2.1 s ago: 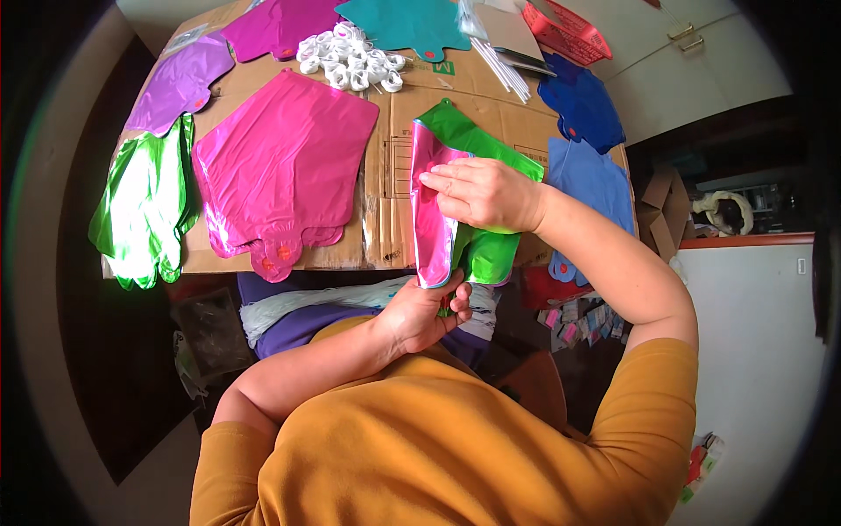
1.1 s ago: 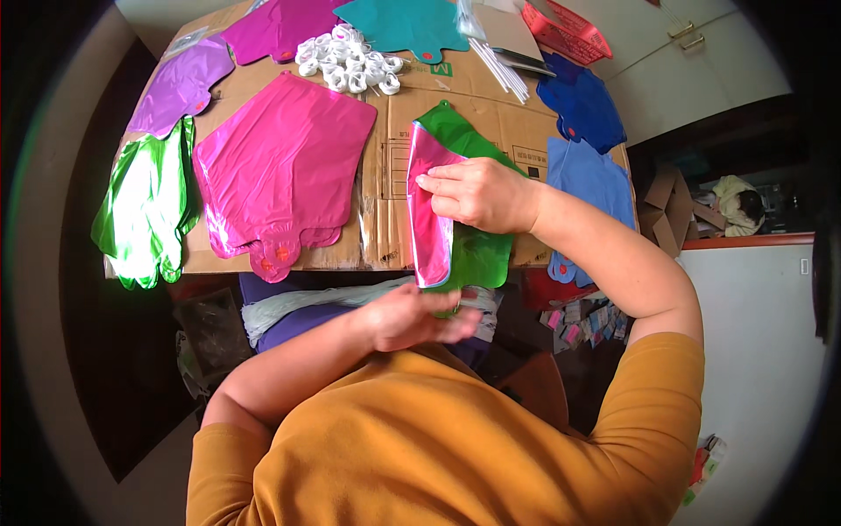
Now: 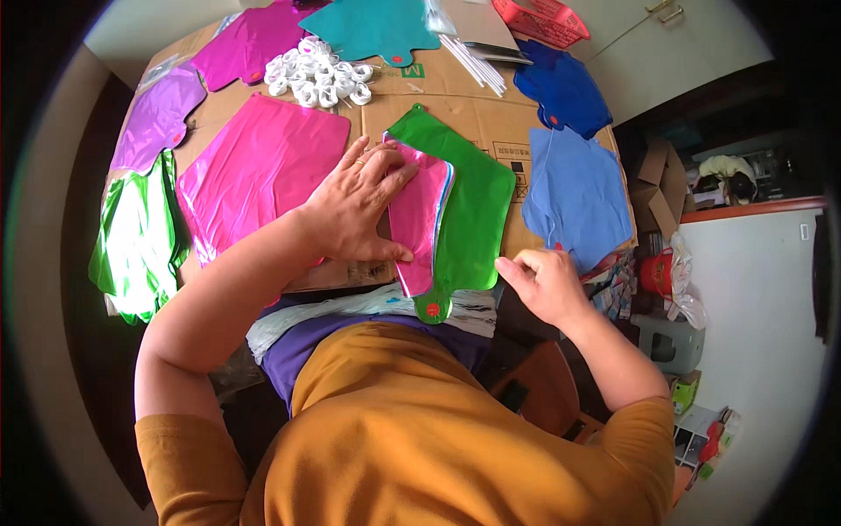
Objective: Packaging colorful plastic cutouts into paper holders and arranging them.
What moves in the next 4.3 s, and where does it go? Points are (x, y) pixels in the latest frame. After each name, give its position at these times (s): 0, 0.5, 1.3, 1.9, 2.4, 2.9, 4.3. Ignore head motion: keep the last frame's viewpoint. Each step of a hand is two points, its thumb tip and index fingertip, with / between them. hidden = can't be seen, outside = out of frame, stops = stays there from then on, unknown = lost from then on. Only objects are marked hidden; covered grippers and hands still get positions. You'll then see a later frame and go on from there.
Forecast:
left hand: (404, 256)/(416, 163) (405, 256)/(423, 161) (411, 262)/(421, 155) (418, 264)/(423, 155) (419, 264)/(427, 157) (416, 264)/(429, 159) (414, 266)/(442, 171)
right hand: (498, 280)/(514, 268) (482, 231)/(472, 236) (488, 220)/(480, 221) (487, 223)/(478, 222) (487, 223)/(479, 222) (489, 171)/(487, 178) (490, 183)/(494, 186)

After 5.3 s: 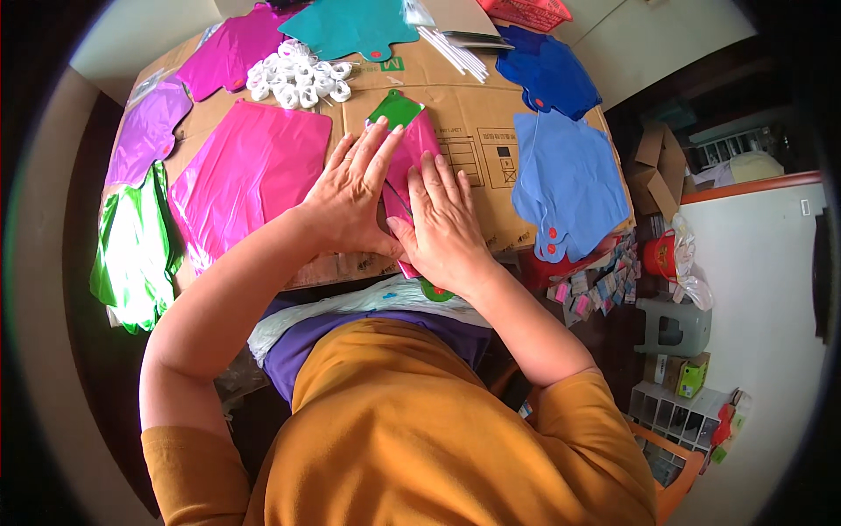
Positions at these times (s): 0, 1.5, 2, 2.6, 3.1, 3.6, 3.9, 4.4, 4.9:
pink and green foil balloon bundle: (415, 187) (437, 193) (438, 194) (415, 189) stops
left hand: (399, 244)/(401, 129) (404, 255)/(419, 150) (407, 256)/(435, 159) (410, 255)/(396, 132) (406, 251)/(405, 142) (405, 250)/(406, 144) (404, 250)/(417, 146) unknown

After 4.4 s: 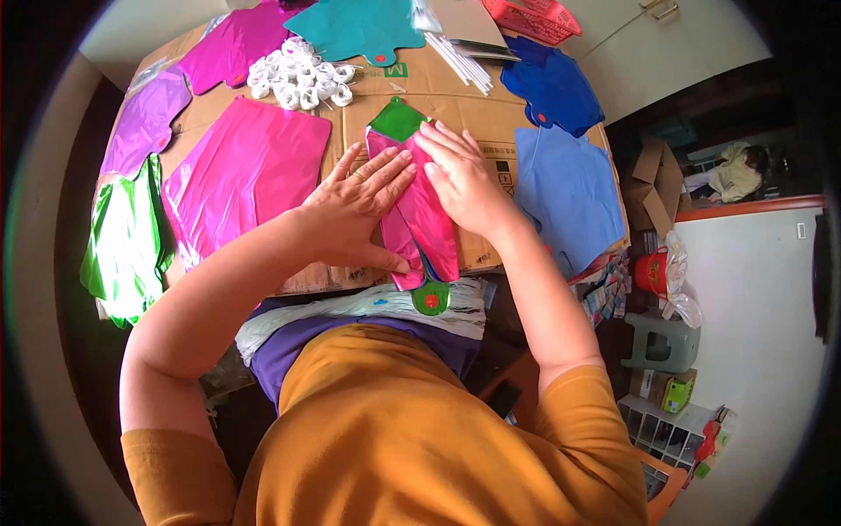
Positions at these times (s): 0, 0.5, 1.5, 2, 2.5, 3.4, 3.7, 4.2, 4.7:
pink and green foil balloon bundle: (415, 203) (409, 201) (410, 200) (413, 203) (417, 205) (419, 206) (418, 217) (401, 306) (404, 265)
right hand: (429, 163)/(419, 135) (426, 285)/(435, 213) (430, 298)/(436, 219) (467, 163)/(462, 169) (423, 194)/(422, 196) (438, 219)/(425, 216) (445, 227)/(431, 222) (460, 247)/(439, 254) (423, 252)/(417, 209)

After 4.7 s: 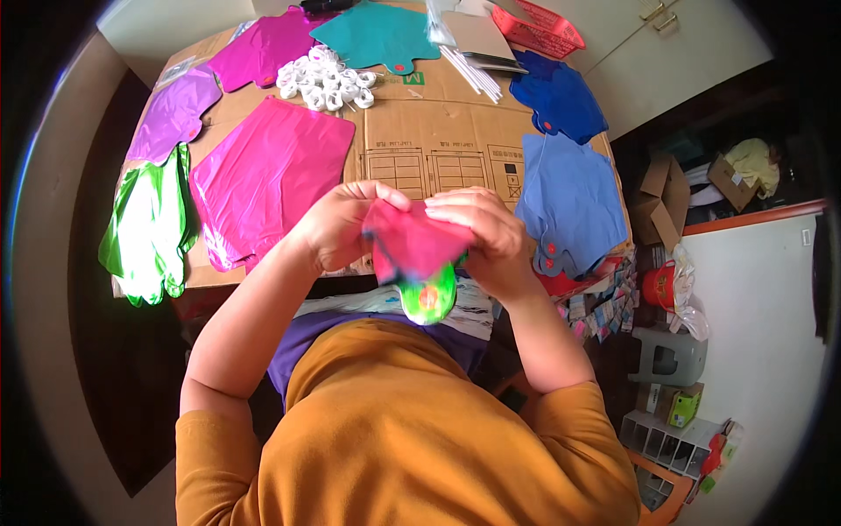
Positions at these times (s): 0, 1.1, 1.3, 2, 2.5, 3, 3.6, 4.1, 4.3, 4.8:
pink and green foil balloon bundle: (419, 250) (420, 219) (413, 219) (408, 221) (404, 224) (405, 221) (411, 220) (415, 236) (425, 267) (417, 271)
left hand: (395, 202)/(409, 195) (392, 206)/(399, 210) (386, 206)/(392, 213) (379, 206)/(390, 201) (377, 212)/(384, 210) (379, 209)/(385, 210) (391, 210)/(394, 214) (380, 217)/(395, 220) (377, 223)/(400, 222) (375, 220)/(393, 221)
right hand: (437, 237)/(433, 196) (445, 210)/(435, 222) (441, 209)/(432, 220) (434, 206)/(424, 218) (490, 188)/(461, 189) (421, 223)/(427, 244) (436, 210)/(428, 226) (453, 225)/(439, 235) (464, 235)/(442, 214) (473, 268)/(445, 204)

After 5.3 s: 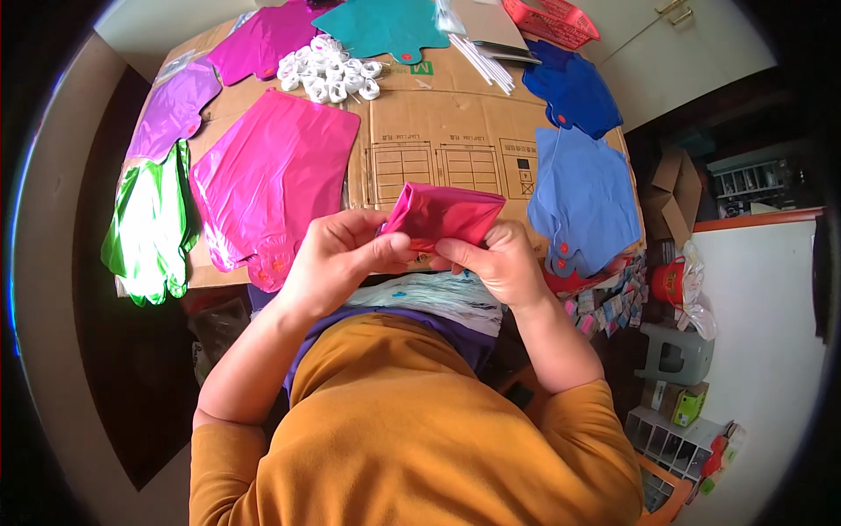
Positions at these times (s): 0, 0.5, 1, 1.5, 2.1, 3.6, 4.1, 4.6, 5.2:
pink and green foil balloon bundle: (442, 218) (434, 208) (431, 211) (433, 246) (431, 242) (540, 157) (539, 156) (571, 144) (610, 131)
cardboard holder with blue barcode flap: (490, 25) (490, 25) (490, 25) (490, 25) (490, 25) (489, 25) (487, 23) (483, 22) (508, 59)
left hand: (401, 238)/(408, 222) (388, 222)/(395, 224) (395, 222)/(402, 224) (405, 215)/(425, 205) (409, 195)/(405, 164) (472, 46)/(466, 45) (479, 38)/(472, 41) (484, 38)/(474, 38) (474, 59)/(478, 55)
right hand: (439, 245)/(431, 239) (455, 255)/(441, 245) (437, 237)/(433, 234) (445, 270)/(440, 265) (443, 266)/(444, 267) (543, 181)/(540, 174) (544, 179)/(539, 170) unknown

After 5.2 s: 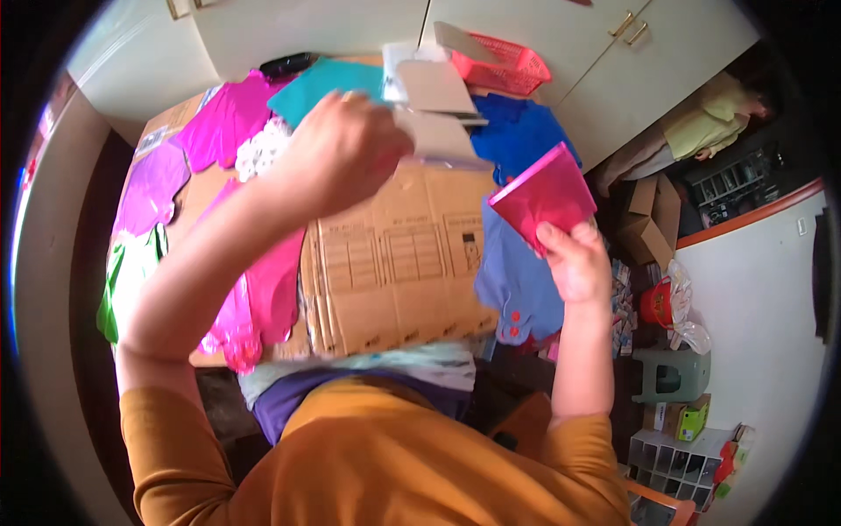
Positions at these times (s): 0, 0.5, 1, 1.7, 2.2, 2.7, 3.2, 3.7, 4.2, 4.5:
pink and green foil balloon bundle: (543, 199) (393, 314) (375, 332) (380, 326) (367, 330) hidden hidden hidden hidden (354, 312)
cardboard holder with blue barcode flap: (435, 137) (360, 321) (366, 319) (373, 316) (381, 318) (378, 319) (379, 318) (378, 319) (377, 323) (350, 296)
left hand: (392, 152)/(397, 146) (338, 391)/(319, 374) (369, 360)/(377, 357) (372, 350)/(377, 350) (374, 350)/(386, 347) (361, 343)/(378, 348) (366, 347)/(380, 352) (375, 351)/(386, 356) (372, 356)/(380, 359) (341, 339)/(355, 339)
right hand: (544, 225)/(543, 205) (404, 337)/(399, 325) (382, 354)/(381, 352) (400, 350)/(416, 307) (379, 372)/(343, 319) (376, 370)/(340, 320) (382, 365)/(341, 321) (387, 367)/(340, 330) (380, 377)/(339, 329) (388, 177)/(386, 176)

